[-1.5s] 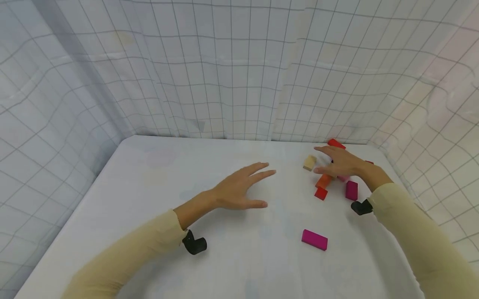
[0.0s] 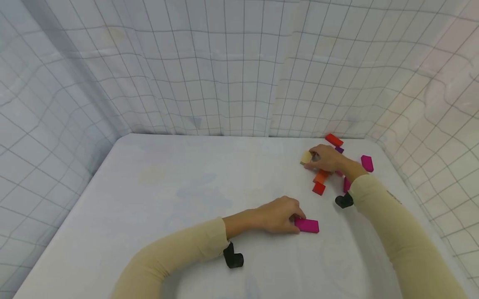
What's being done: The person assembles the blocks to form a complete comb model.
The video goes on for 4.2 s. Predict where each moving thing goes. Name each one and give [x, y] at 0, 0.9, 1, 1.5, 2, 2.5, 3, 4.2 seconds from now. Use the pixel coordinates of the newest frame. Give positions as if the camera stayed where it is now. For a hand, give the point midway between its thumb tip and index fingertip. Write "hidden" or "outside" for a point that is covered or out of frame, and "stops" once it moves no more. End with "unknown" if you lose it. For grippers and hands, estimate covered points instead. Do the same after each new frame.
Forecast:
magenta rectangular block: [307, 225] [248, 173] [244, 170] [237, 165] [241, 171] [249, 167] [253, 167] [257, 164]
natural wood block: [307, 157] [295, 149] [291, 148] [272, 151] [266, 152] [260, 151] stops
left hand: [294, 226] [237, 177] [233, 174] [229, 168] [233, 169] [241, 167] [244, 170] [249, 167]
right hand: [300, 159] [288, 149] [284, 149] [264, 151] [259, 153] [253, 150] [253, 147] [252, 147]

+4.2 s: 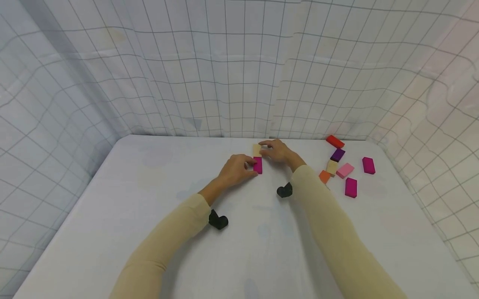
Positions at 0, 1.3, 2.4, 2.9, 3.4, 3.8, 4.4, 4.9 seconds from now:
orange rectangular block: [324, 177] [324, 177] [324, 177] [324, 177] [324, 177] [320, 178] [318, 176] [312, 172]
left hand: [249, 168] [247, 160] stops
right hand: [253, 148] [254, 143] [297, 145] [313, 163] [318, 173] [309, 177] [307, 175] [302, 171]

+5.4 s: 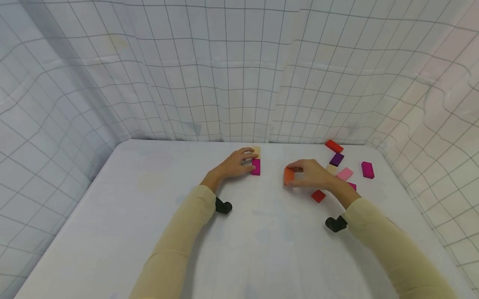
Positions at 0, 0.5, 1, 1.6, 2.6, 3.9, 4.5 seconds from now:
orange rectangular block: [289, 177] [267, 180] [261, 183] [257, 183] stops
right hand: [279, 176] [258, 180] [256, 184] [252, 184] [252, 183] [306, 194] [307, 197]

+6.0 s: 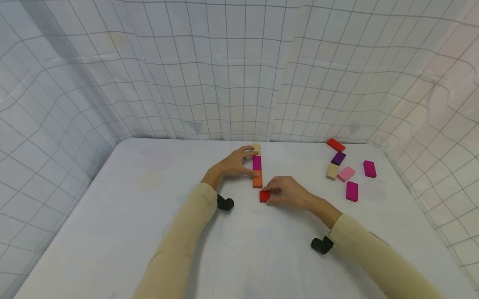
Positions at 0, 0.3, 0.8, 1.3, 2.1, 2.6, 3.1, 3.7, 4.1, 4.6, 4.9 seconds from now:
right hand: [256, 197] [258, 197] [254, 195] [252, 193] [254, 192] [272, 187] [292, 182] [316, 176] [324, 173] stops

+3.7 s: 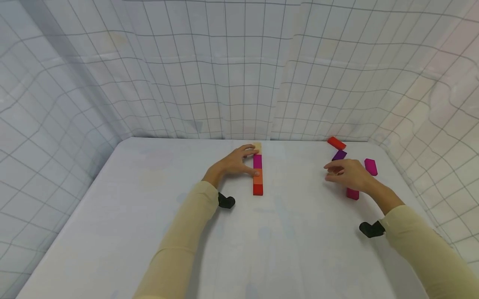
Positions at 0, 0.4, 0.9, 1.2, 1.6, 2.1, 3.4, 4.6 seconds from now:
natural wood block: [332, 169] [333, 170] [333, 169] [331, 171] [323, 172] [304, 178] [263, 202] [259, 205]
right hand: [317, 174] [325, 171] [326, 170] [323, 171] [314, 173] [296, 179] [255, 203] [252, 209]

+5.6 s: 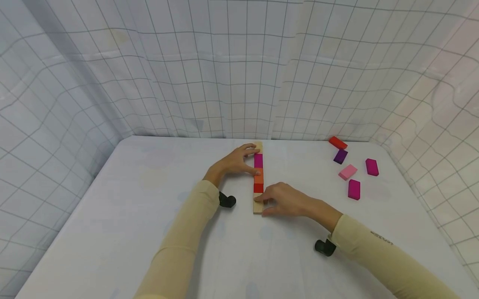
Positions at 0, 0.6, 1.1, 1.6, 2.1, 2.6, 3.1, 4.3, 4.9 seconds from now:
magenta rectangular block: [354, 189] [354, 189] [354, 189] [354, 189] [354, 189] [354, 189] [354, 188] [295, 196] [269, 214]
right hand: [251, 208] [251, 207] [270, 193] [302, 181] [336, 179] [344, 188] [346, 190] [286, 198] [259, 216]

